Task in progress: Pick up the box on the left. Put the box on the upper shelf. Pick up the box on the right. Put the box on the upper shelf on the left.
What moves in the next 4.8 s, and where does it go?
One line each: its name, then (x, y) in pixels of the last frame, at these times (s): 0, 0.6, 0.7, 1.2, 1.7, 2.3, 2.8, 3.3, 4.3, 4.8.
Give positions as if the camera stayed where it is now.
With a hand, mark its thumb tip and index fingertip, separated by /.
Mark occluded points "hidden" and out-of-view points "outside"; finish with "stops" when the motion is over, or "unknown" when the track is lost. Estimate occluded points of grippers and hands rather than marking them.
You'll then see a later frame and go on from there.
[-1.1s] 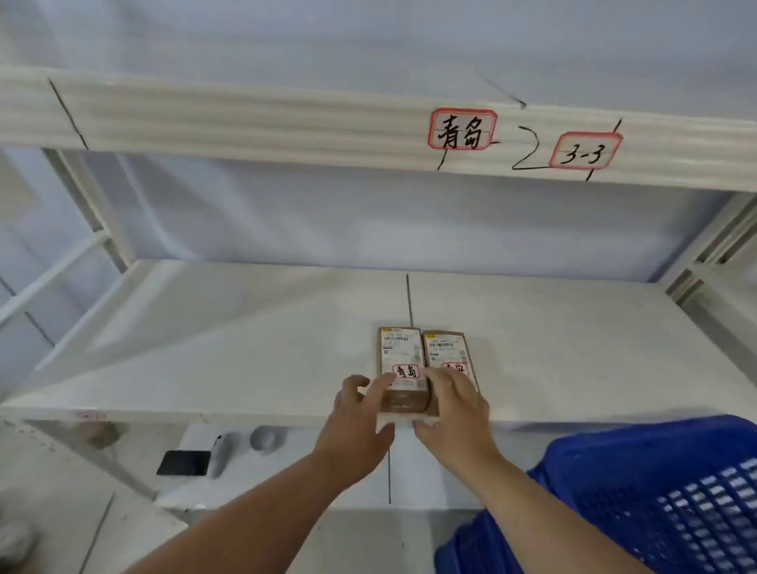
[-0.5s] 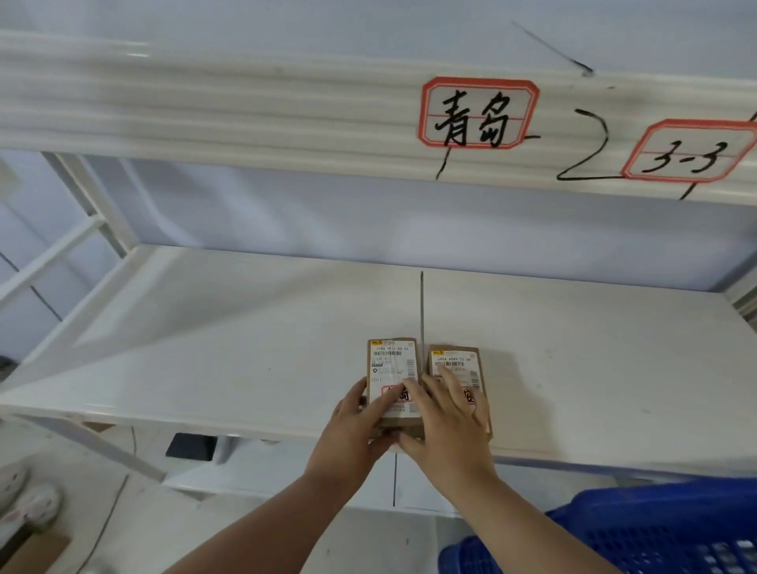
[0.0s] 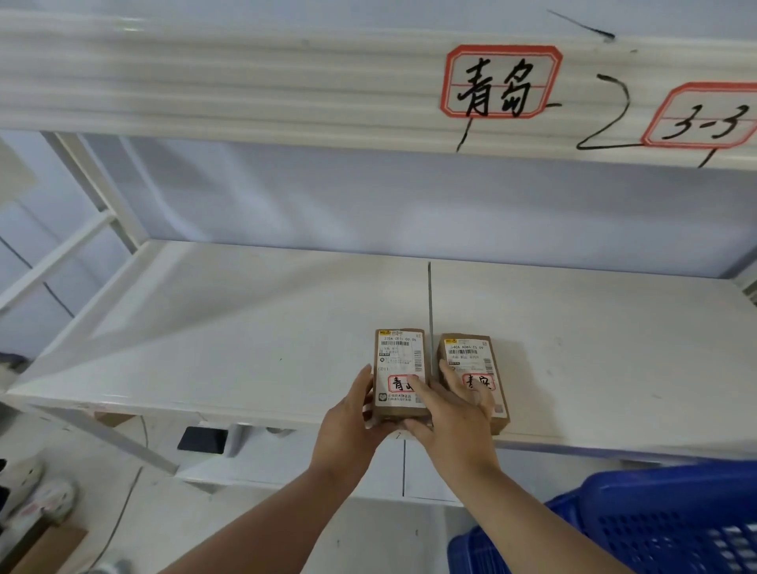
small cardboard box labeled 青岛: (401, 373) (337, 377) (267, 380) outside outside outside outside stops
small cardboard box labeled 泰安: (473, 380) (473, 380) (473, 380) (473, 380) (473, 380) (473, 380) (473, 380) (469, 381) (236, 430) outside
left hand: (398, 422)/(384, 365) (336, 441)/(310, 371) (265, 457)/(223, 388) outside unknown
right hand: (399, 431)/(409, 387) (330, 444)/(350, 371) (260, 469)/(285, 375) outside unknown

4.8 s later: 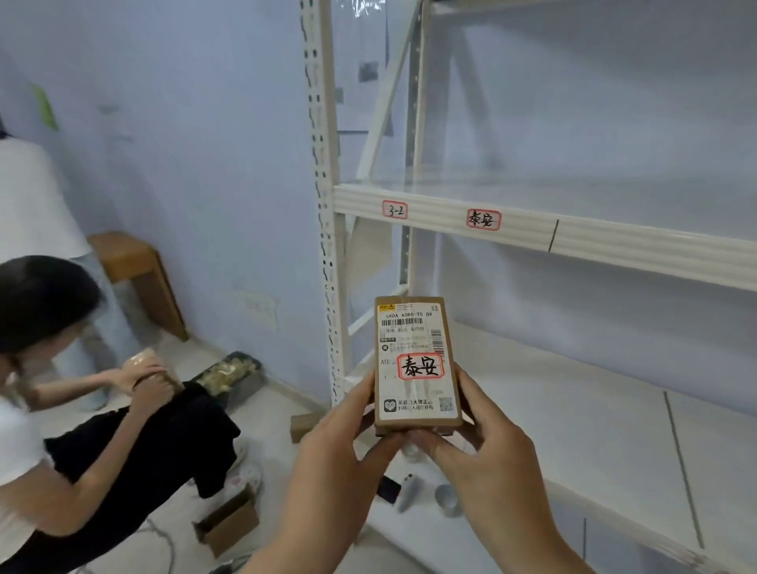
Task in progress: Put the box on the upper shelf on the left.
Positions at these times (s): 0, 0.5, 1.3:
small cardboard box labeled 泰安: (415, 365) (485, 163) (499, 175)
left hand: (407, 437)/(396, 361) (467, 221)/(471, 165) (477, 192)/(491, 186)
right hand: (407, 440)/(435, 362) (478, 221)/(493, 171) (493, 178)/(518, 185)

